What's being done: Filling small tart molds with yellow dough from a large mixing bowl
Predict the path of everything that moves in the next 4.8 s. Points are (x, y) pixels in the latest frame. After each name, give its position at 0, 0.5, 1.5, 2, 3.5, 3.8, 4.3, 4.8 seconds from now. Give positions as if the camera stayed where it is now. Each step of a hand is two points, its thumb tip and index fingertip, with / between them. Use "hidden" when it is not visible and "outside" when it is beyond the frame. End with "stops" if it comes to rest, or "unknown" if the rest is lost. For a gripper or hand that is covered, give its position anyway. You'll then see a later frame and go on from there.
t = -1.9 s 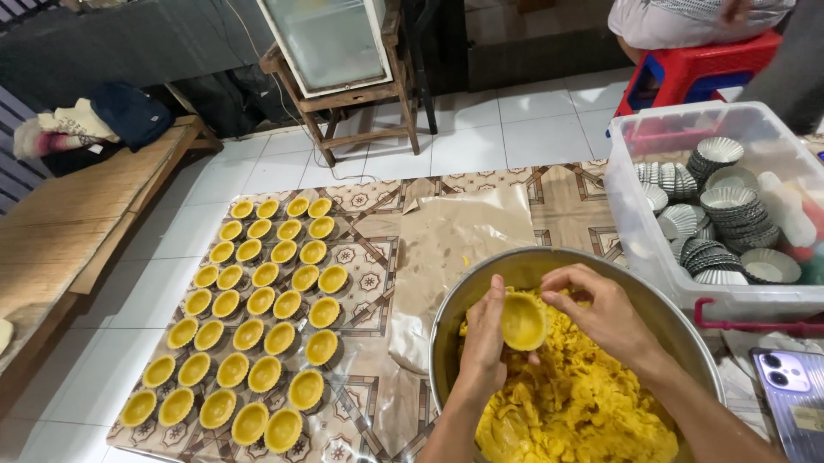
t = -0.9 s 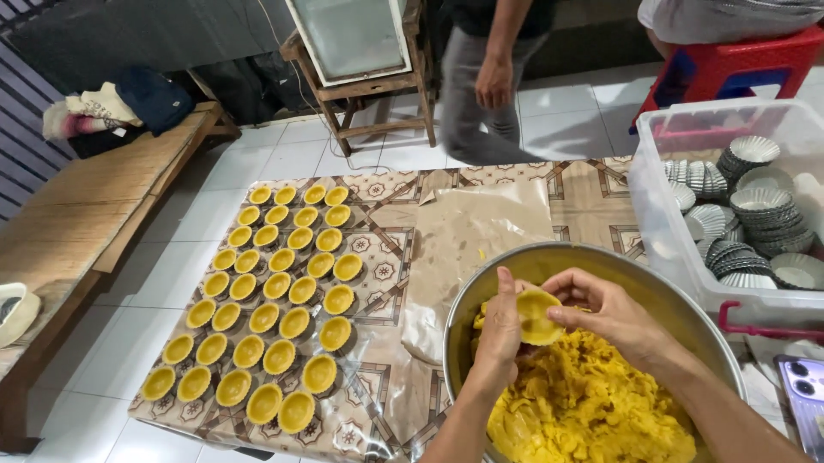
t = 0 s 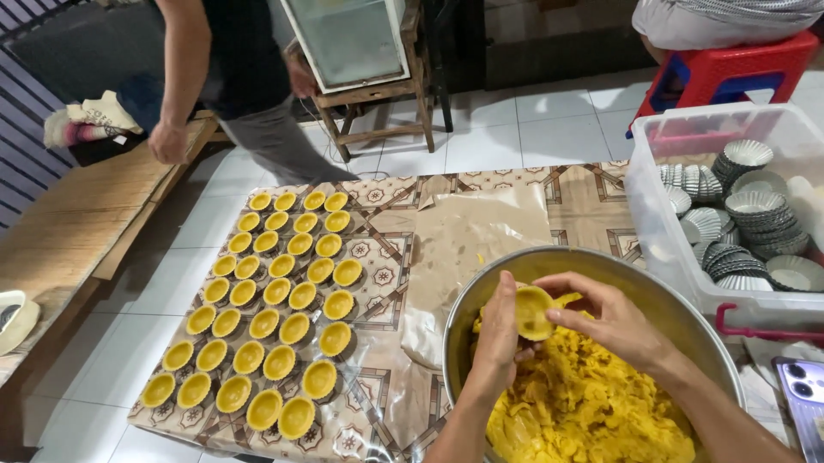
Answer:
small tart mold lined with yellow dough: (533, 313) (538, 333) (527, 312) (535, 331) (545, 312) (549, 316) stops
left hand: (507, 274)/(539, 296) (498, 274)/(546, 295) (504, 271)/(538, 300) (511, 273)/(541, 300) (543, 303)/(547, 303) stops
right hand: (548, 313)/(533, 289) (552, 315)/(534, 285) (539, 326)/(535, 272) (552, 305)/(546, 266) (557, 308)/(552, 294) (554, 307)/(547, 302) stops

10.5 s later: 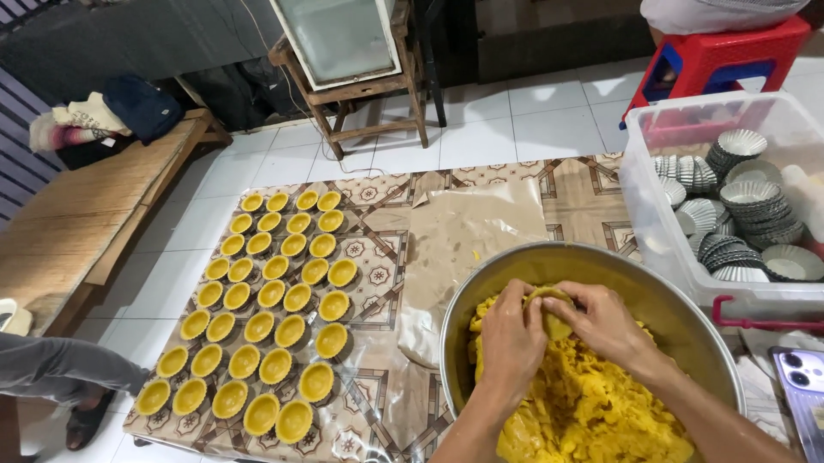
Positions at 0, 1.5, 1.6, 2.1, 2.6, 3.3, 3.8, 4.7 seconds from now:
small tart mold lined with yellow dough: (548, 311) (546, 311) (544, 311) (548, 314) (540, 309) (526, 329) (520, 309) (537, 307)
left hand: (537, 300)/(536, 303) (530, 308)/(542, 300) (529, 306)/(544, 297) (531, 311)/(543, 292) (532, 296)/(539, 294) (475, 271)/(522, 311) (484, 271)/(524, 291) (516, 276)/(536, 277)
right hand: (544, 303)/(533, 297) (543, 312)/(533, 304) (539, 314)/(528, 303) (539, 305)/(532, 300) (539, 298)/(528, 302) (540, 304)/(533, 282) (544, 302)/(546, 315) (549, 309)/(534, 268)

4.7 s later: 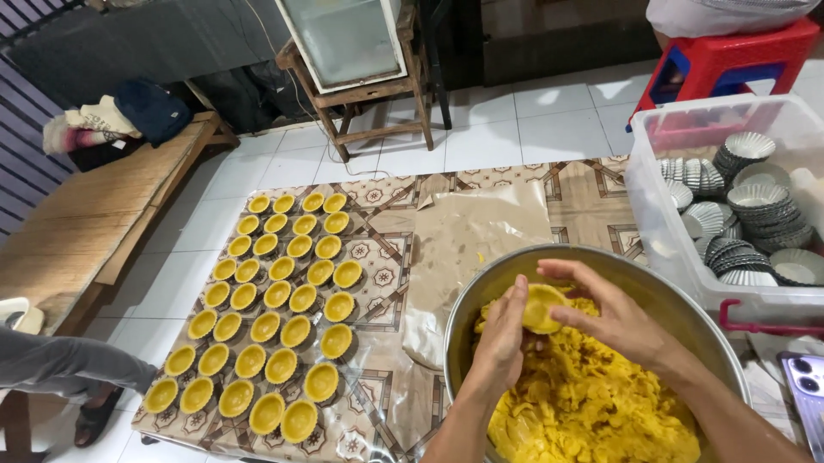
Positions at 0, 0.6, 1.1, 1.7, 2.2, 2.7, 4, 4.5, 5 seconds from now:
small tart mold lined with yellow dough: (542, 309) (532, 334) (531, 325) (529, 321) (536, 329) (525, 307) (536, 332) (534, 317) (539, 303)
left hand: (522, 277)/(542, 279) (485, 272)/(534, 317) (490, 272)/(496, 277) (490, 268)/(534, 305) (496, 270)/(540, 297) (487, 267)/(532, 299) (510, 273)/(549, 310) (502, 272)/(533, 291) (532, 283)/(543, 286)
right hand: (554, 311)/(539, 270) (548, 325)/(530, 266) (533, 369)/(515, 287) (546, 327)/(531, 273) (547, 347)/(522, 283) (540, 320)/(527, 280) (549, 315)/(533, 264) (561, 291)/(544, 283) (546, 302)/(546, 288)

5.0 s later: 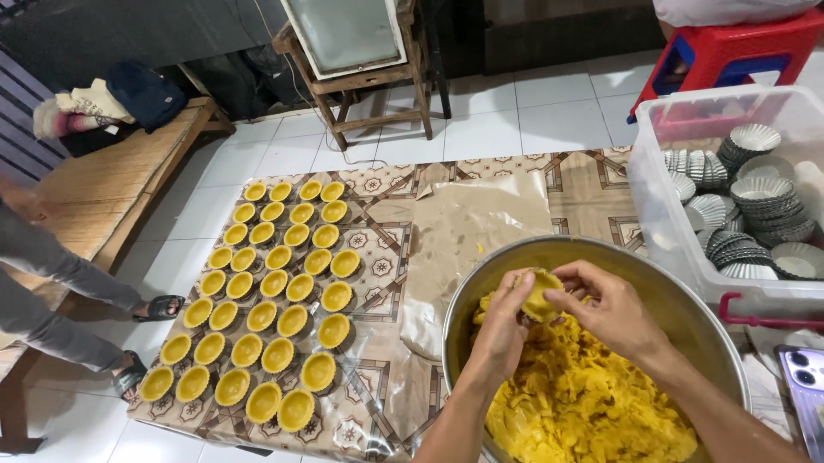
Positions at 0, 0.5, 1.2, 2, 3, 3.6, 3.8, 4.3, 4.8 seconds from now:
small tart mold lined with yellow dough: (539, 295) (543, 298) (550, 308) (552, 309) (545, 303) (545, 306) (545, 309) (550, 307) (546, 298)
left hand: (533, 274)/(544, 278) (534, 295)/(540, 280) (534, 293)/(539, 305) (535, 297)/(537, 306) (533, 298)/(530, 295) (534, 300)/(534, 299) (533, 295)/(531, 302) (541, 302)/(543, 295) (531, 291)/(536, 288)
right hand: (547, 293)/(547, 280) (541, 297)/(546, 280) (549, 296)/(540, 293) (552, 301)/(539, 290) (546, 297)/(536, 294) stops

